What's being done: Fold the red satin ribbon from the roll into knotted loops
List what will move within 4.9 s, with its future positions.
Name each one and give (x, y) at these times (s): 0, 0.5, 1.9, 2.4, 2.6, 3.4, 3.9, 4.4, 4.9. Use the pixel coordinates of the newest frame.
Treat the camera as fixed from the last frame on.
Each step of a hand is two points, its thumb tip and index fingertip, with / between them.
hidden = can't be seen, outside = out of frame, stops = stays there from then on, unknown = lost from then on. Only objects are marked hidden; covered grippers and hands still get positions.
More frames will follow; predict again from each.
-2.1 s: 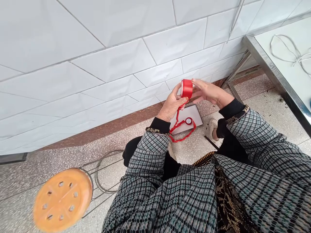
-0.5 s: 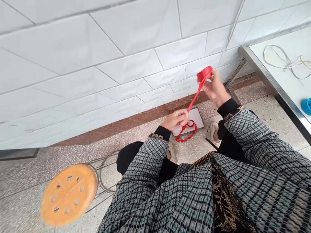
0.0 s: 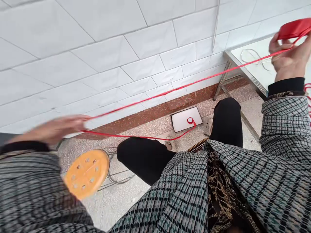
red satin ribbon roll: (294, 29) outside outside outside outside (187, 24) (212, 14) outside (193, 59)
right hand: outside/(297, 28) outside unknown

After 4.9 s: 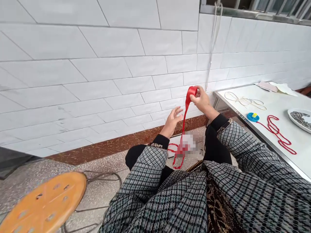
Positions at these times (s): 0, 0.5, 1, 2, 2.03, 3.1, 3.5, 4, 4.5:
red satin ribbon roll: (193, 93) (184, 104) (184, 110) (185, 107) (185, 107) (181, 109) (186, 106) (185, 110) (183, 111)
left hand: (184, 116)/(181, 110) (181, 106)/(179, 111) (182, 109)/(181, 112) (185, 112)/(184, 116) (185, 112)/(184, 117) (183, 112)/(181, 108) (185, 111)/(184, 114) (184, 115)/(182, 110) (185, 115)/(183, 109)
right hand: (188, 95)/(192, 88) (181, 107)/(185, 102) (183, 108)/(183, 110) (186, 100)/(185, 107) (186, 100)/(185, 107) (181, 106)/(180, 107) (185, 102)/(185, 106) (185, 106)/(183, 110) (182, 104)/(181, 111)

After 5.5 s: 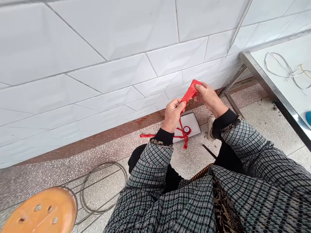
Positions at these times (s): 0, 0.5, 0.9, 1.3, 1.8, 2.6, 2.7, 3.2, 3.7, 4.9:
red satin ribbon roll: (195, 88) (191, 94) (190, 101) (186, 97) (194, 90) (190, 100) (190, 102) (190, 101) (187, 100) (192, 94)
left hand: (188, 102)/(186, 105) (190, 104)/(186, 99) (193, 110)/(187, 93) (190, 103)/(184, 93) (186, 101)/(184, 106) (191, 111)/(186, 93) (192, 113)/(187, 93) (193, 113)/(188, 91) (191, 111)/(185, 92) (190, 106)/(186, 98)
right hand: (191, 82)/(194, 85) (191, 85)/(190, 92) (187, 91)/(185, 100) (184, 96)/(184, 92) (190, 86)/(192, 88) (189, 90)/(187, 97) (189, 92)/(186, 98) (188, 91)/(187, 99) (187, 89)/(184, 101) (191, 84)/(190, 93)

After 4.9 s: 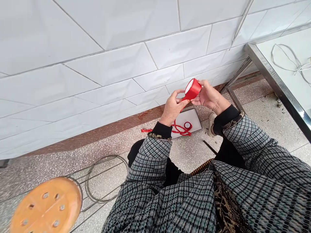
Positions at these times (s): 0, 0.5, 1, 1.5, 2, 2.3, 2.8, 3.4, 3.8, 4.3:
red satin ribbon roll: (193, 89) (192, 97) (187, 91) (194, 87) (194, 88) (194, 89) (192, 97) (192, 96) (194, 90) (192, 101)
left hand: (191, 101)/(187, 93) (194, 109)/(190, 89) (193, 97)/(187, 86) (193, 99)/(191, 103) (194, 100)/(193, 104) (193, 101)/(192, 105) (192, 107)/(189, 89) (189, 104)/(188, 88) (190, 106)/(186, 86) (193, 112)/(190, 90)
right hand: (192, 78)/(191, 87) (188, 85)/(186, 97) (186, 92)/(186, 84) (193, 79)/(193, 83) (194, 78)/(194, 85) (194, 78)/(192, 87) (191, 88)/(187, 94) (190, 84)/(187, 94) (195, 76)/(190, 89) (187, 83)/(187, 101)

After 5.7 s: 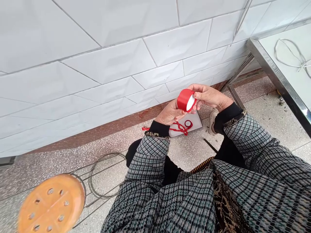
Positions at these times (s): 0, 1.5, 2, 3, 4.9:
red satin ribbon roll: (186, 100) (192, 87) (192, 87) (189, 99) (245, 54)
left hand: (189, 112)/(191, 110) (188, 99)/(185, 101) (187, 100)/(186, 101) (191, 109)/(186, 92) unknown
right hand: (191, 94)/(186, 93) (192, 73)/(187, 84) (194, 74)/(190, 86) (184, 82)/(183, 99) (254, 49)/(240, 56)

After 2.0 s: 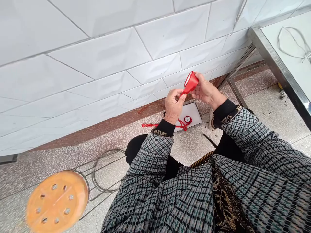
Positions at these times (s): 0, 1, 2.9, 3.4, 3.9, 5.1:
red satin ribbon roll: (191, 81) (187, 94) (246, 45) (199, 63) (191, 69) (197, 76)
left hand: (185, 95)/(185, 96) (189, 104)/(184, 87) unknown
right hand: (192, 67)/(188, 80) (182, 76)/(182, 94) (256, 39)/(241, 47) (191, 65)/(199, 49) (186, 80)/(190, 58) (194, 68)/(194, 72)

